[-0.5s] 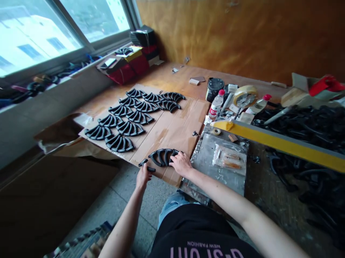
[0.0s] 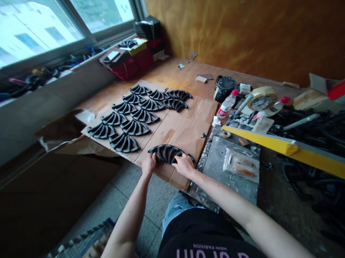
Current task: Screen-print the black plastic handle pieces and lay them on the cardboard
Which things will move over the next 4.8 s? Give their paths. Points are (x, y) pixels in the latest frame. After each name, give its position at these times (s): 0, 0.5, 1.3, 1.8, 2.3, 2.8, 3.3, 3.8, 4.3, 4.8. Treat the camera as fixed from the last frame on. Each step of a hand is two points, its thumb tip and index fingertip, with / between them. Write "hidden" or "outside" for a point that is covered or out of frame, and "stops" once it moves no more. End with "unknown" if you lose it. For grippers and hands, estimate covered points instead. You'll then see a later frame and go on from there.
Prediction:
screen-printing frame with yellow edge: (283, 145) (283, 145) (283, 145) (283, 145) (283, 145) (283, 145) (254, 149) (246, 181) (231, 178) (231, 178)
small ink squeegee: (263, 125) (263, 125) (263, 125) (263, 125) (263, 125) (263, 125) (263, 125) (263, 125) (250, 147) (247, 169)
nested bunch of black plastic handles: (166, 153) (163, 148) (175, 112) (190, 108) stops
black plastic handle: (154, 151) (154, 151) (167, 114) hidden hidden hidden hidden hidden hidden hidden
black plastic handle: hidden hidden hidden hidden hidden (269, 171) (243, 164) hidden hidden hidden
left hand: (155, 154)/(154, 159) (174, 163)/(169, 155) (179, 127)/(176, 121) unknown
right hand: (173, 165)/(176, 162) (176, 164)/(174, 160) (197, 164)/(192, 158) (237, 173)/(233, 170) (295, 191)/(298, 184) (279, 181)/(277, 177) (241, 169)/(239, 159) (275, 163)/(274, 159) (254, 151)/(251, 149) (249, 171)/(248, 173)

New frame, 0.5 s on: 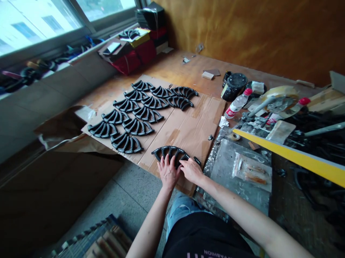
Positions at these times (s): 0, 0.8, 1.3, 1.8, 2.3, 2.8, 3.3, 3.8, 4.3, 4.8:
screen-printing frame with yellow edge: (291, 150) (291, 150) (291, 150) (291, 150) (291, 150) (267, 155) (258, 191) (239, 184) (240, 184) (247, 191)
small ink squeegee: (280, 133) (280, 133) (280, 133) (280, 133) (280, 133) (280, 133) (280, 133) (272, 156) (282, 187) (306, 158)
nested bunch of black plastic handles: (171, 155) (182, 112) (200, 109) stops
black plastic handle: (158, 153) (172, 113) hidden hidden hidden hidden hidden hidden hidden hidden
black plastic handle: hidden hidden hidden hidden (285, 180) (255, 171) hidden hidden hidden hidden
left hand: (180, 166)/(174, 157) (184, 127)/(181, 121) unknown
right hand: (181, 168)/(179, 163) (205, 169)/(199, 163) (249, 181)/(244, 177) (309, 201)/(313, 193) (296, 192)/(293, 187) (253, 177)/(251, 166) (293, 173)/(290, 168) (269, 158)/(265, 156) (264, 181)/(262, 182) (271, 154)/(273, 140)

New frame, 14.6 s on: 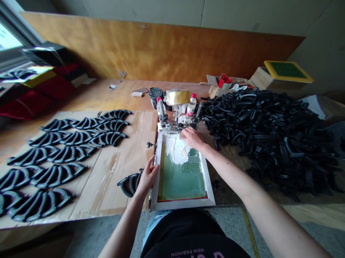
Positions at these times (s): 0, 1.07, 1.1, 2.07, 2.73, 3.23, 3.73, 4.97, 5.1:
screen-printing frame with yellow edge: (182, 168) (182, 170) (182, 170) (184, 137) (184, 137) (187, 156) (182, 169) (189, 135) (186, 138)
small ink squeegee: (183, 135) (179, 141) (179, 137) (182, 122) (182, 122) (182, 122) (182, 137) (182, 121) (182, 121)
left hand: (159, 164)/(154, 157) (158, 163)/(155, 156) (157, 162)/(154, 156) (133, 181)/(140, 188) (136, 149)/(138, 155) (141, 140)/(153, 141) (159, 165)/(155, 159) (142, 133)/(150, 132) (151, 140)/(157, 139)
right hand: (183, 138)/(182, 134) (180, 146)/(177, 140) (180, 142)/(177, 134) (202, 149)/(200, 148) (187, 157)/(184, 155) unknown

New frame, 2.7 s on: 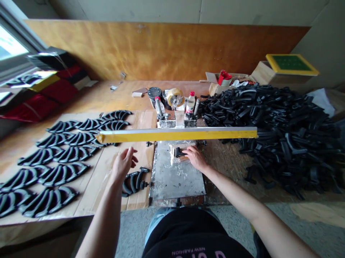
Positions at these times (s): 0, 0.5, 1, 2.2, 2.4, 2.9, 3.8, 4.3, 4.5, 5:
screen-printing frame with yellow edge: (178, 134) (178, 153) (178, 168) (176, 132) (176, 136) (177, 134) (177, 134) (177, 134) (177, 137) (180, 166)
small ink squeegee: (180, 119) (180, 119) (181, 135) (179, 119) (179, 119) (179, 119) (179, 119) (179, 119) (179, 119) (180, 132)
black plastic handle: (181, 153) hidden hidden (182, 152) (182, 152) hidden hidden (108, 194) stops
black plastic handle: hidden hidden hidden hidden hidden hidden (185, 153) (178, 153) (179, 152) hidden
left hand: (134, 148)/(136, 154) (136, 139)/(149, 140) (157, 164)/(154, 158) (137, 132)/(146, 131) (147, 138)/(153, 138) unknown

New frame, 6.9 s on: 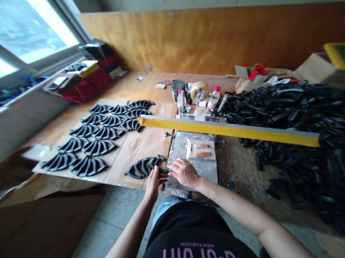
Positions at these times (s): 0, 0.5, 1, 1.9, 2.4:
black plastic handle: (151, 163) (148, 163) (143, 159) (132, 138) (137, 137)
black plastic handle: (146, 166) (146, 166) (140, 160) (128, 138) (133, 135)
black plastic handle: (140, 168) (140, 168) (134, 161) (123, 138) (130, 134)
black plastic handle: (135, 170) (135, 170) (127, 162) (117, 137) (126, 133)
black plastic handle: (130, 172) (130, 172) (121, 163) (112, 137) (122, 133)
black plastic handle: (162, 171) (114, 182) (105, 162) (103, 137) (119, 133)
left hand: (157, 166)/(161, 170) (126, 179)/(133, 189) (128, 167)/(127, 168) (137, 146)/(132, 143) unknown
right hand: (168, 175)/(168, 170) (144, 173)/(150, 171) (143, 174)/(144, 166) (149, 173)/(150, 172) (185, 153)/(184, 152)

